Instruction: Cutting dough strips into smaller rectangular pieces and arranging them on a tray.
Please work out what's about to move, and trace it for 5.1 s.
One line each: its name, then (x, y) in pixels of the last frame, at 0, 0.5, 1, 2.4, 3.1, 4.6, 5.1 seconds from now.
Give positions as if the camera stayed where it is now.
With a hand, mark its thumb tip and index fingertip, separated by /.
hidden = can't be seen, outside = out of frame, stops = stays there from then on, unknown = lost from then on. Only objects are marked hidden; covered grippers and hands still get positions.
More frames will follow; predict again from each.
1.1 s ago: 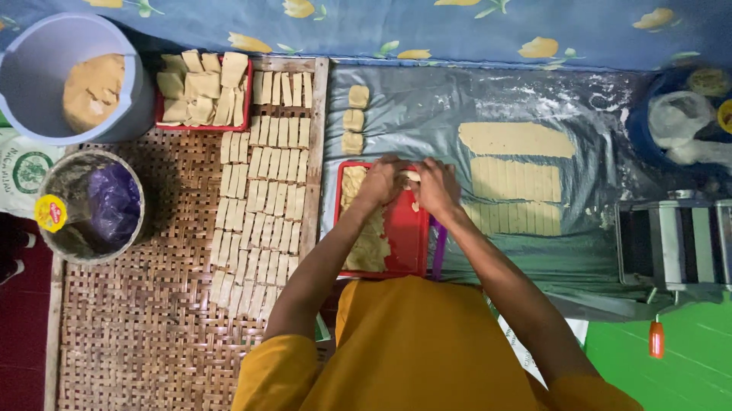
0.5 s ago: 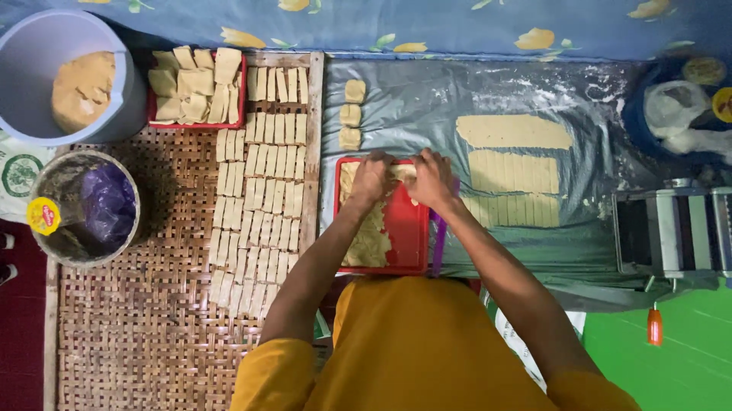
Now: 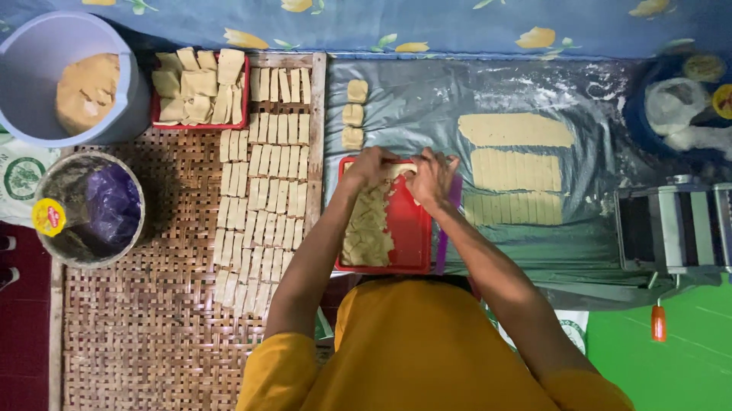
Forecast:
left hand: (404, 181)/(397, 161) (392, 173)/(391, 163) (385, 169)/(389, 161) (396, 176)/(389, 156) (399, 174)/(402, 162) (394, 180)/(396, 163) (386, 172)/(380, 171)

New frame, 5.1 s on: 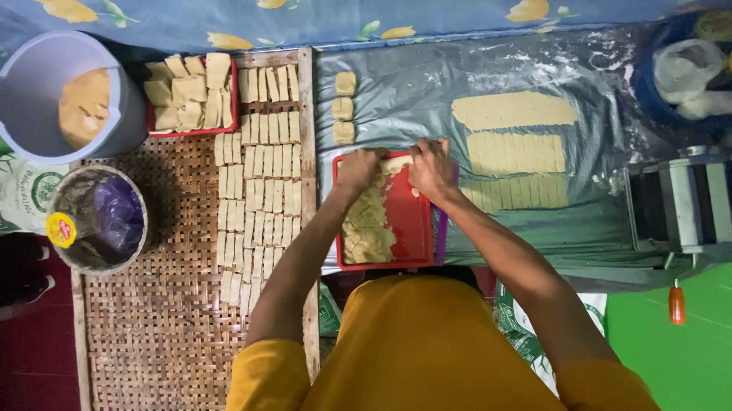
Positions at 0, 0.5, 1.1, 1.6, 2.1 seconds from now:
right hand: (411, 163)/(413, 152) (403, 160)/(412, 157) (399, 174)/(410, 157) (402, 171)/(413, 154) (389, 180)/(408, 155)

